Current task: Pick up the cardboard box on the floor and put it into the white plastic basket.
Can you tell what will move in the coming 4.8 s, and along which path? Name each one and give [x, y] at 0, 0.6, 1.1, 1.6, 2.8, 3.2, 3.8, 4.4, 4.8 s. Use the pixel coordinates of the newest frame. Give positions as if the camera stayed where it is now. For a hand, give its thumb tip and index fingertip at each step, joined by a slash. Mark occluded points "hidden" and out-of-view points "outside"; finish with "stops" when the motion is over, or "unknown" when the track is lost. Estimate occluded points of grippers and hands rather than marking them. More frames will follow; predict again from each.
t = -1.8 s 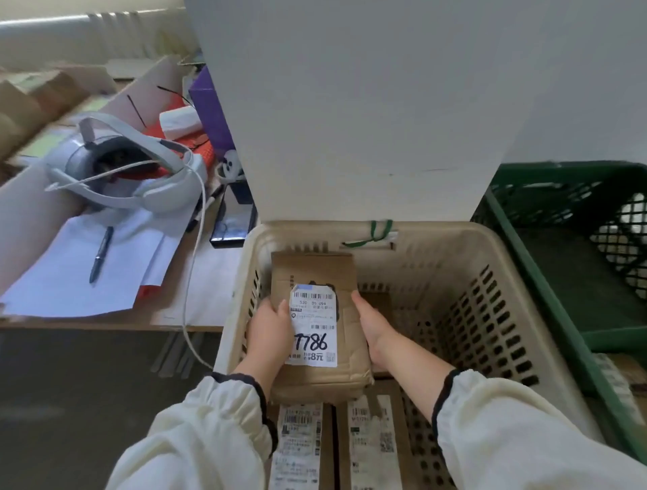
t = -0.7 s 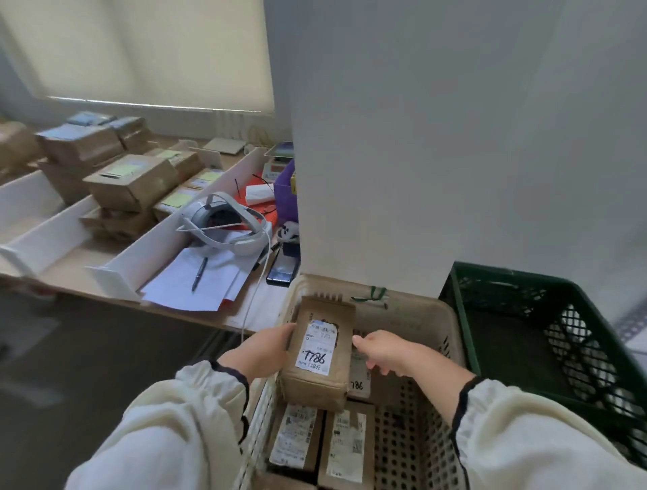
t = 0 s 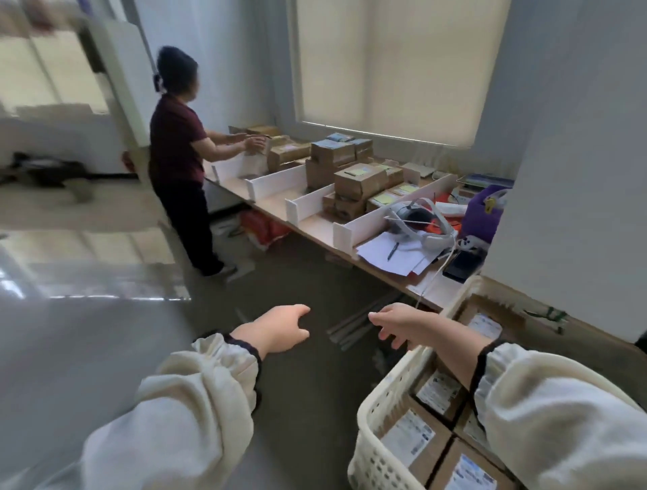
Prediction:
left hand: [307, 328]/[308, 303] outside unknown
right hand: [367, 313]/[376, 319] outside unknown

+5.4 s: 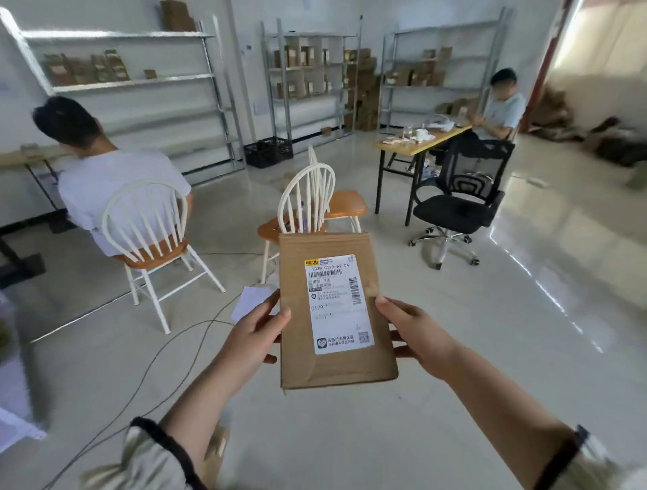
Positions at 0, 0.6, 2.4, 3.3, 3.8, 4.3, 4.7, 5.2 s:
cardboard box with yellow-cornered white label: [335, 309] outside hidden hidden hidden hidden hidden hidden
left hand: [289, 306]/[289, 286] outside unknown
right hand: [376, 295]/[365, 297] outside unknown

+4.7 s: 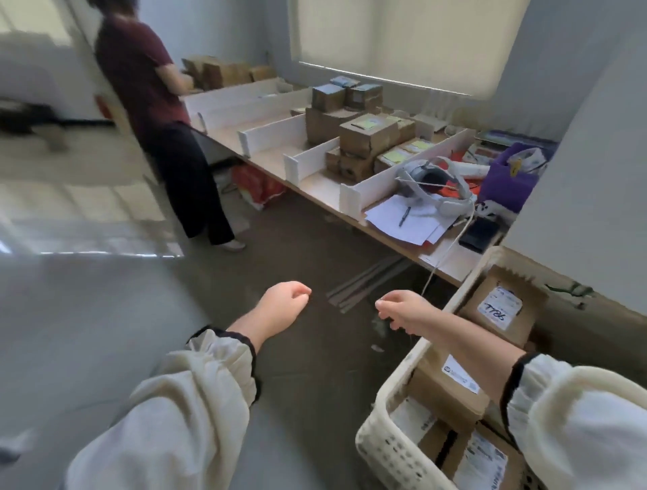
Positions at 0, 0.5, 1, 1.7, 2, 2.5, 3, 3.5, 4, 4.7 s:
left hand: [303, 296]/[311, 291] outside unknown
right hand: [376, 301]/[375, 307] outside outside outside outside outside outside outside outside outside

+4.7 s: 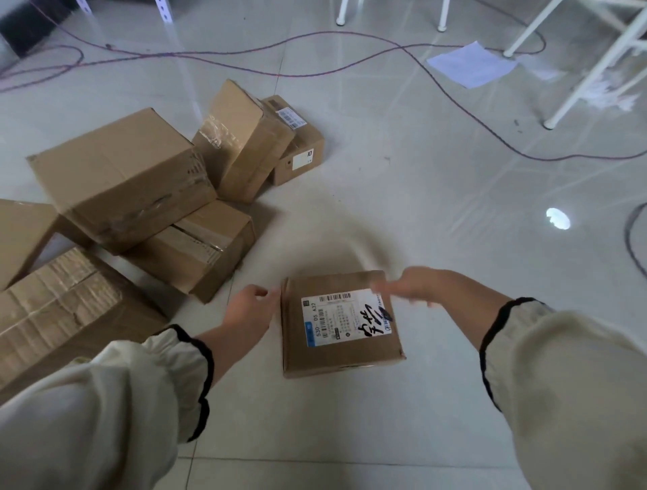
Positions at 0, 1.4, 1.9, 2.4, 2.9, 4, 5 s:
cardboard box with blue-cornered label and black scribble: [341, 322] [319, 319] [318, 306] hidden hidden hidden hidden
left hand: [278, 284]/[265, 292] [279, 307]/[277, 318] [274, 290]/[278, 277] unknown
right hand: [369, 287]/[399, 284] [342, 293]/[348, 301] [345, 282]/[347, 301] unknown

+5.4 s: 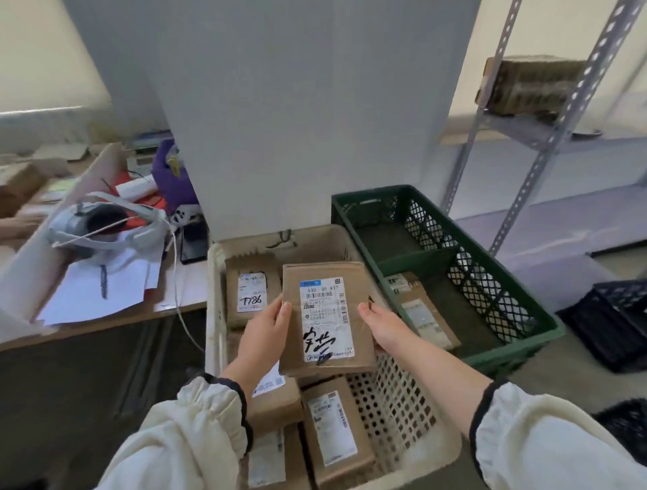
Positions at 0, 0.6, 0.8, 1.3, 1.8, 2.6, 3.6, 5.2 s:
cardboard box with blue-cornered label and black scribble: [327, 317] [303, 426] [298, 424] [345, 371] [342, 410] [347, 417] [338, 420] hidden
left hand: [288, 301]/[287, 292] [261, 423]/[263, 410] [256, 423]/[262, 411] [316, 367]/[310, 362] [309, 416]/[308, 433] [305, 406]/[304, 417] [198, 408]/[203, 420] unknown
right hand: [358, 303]/[352, 304] [333, 410]/[322, 413] [328, 407]/[317, 412] [370, 367]/[362, 375] [366, 403]/[364, 415] [368, 398]/[374, 409] [248, 364]/[254, 366] unknown

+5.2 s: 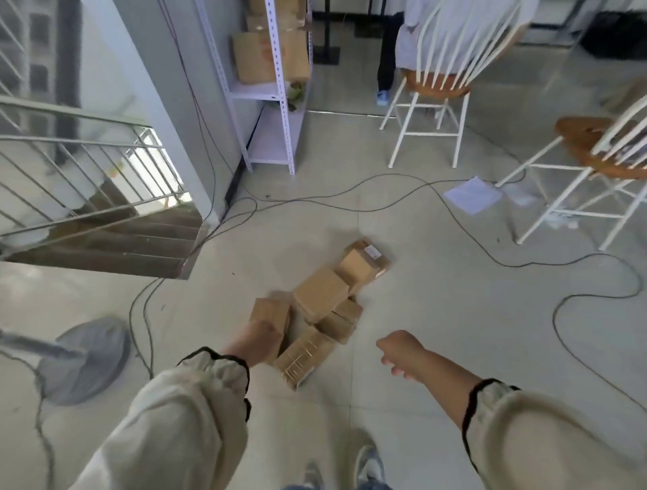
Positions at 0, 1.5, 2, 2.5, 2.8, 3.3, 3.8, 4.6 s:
creased cardboard box with yellow-cornered label marked 7786: [304, 357] [321, 365] [326, 363] [337, 361] [349, 333] [422, 209] [533, 175] hidden
left hand: [275, 334]/[274, 337] [312, 350]/[312, 348] [313, 350]/[314, 352] [321, 349]/[322, 358] [330, 317]/[329, 330] [391, 147]/[385, 171] [490, 86]/[469, 124] unknown
right hand: [385, 347]/[384, 352] [332, 342]/[334, 346] [337, 344]/[338, 337] [348, 341]/[346, 341] [369, 311]/[362, 318] [486, 166]/[457, 175] outside/[609, 110] unknown

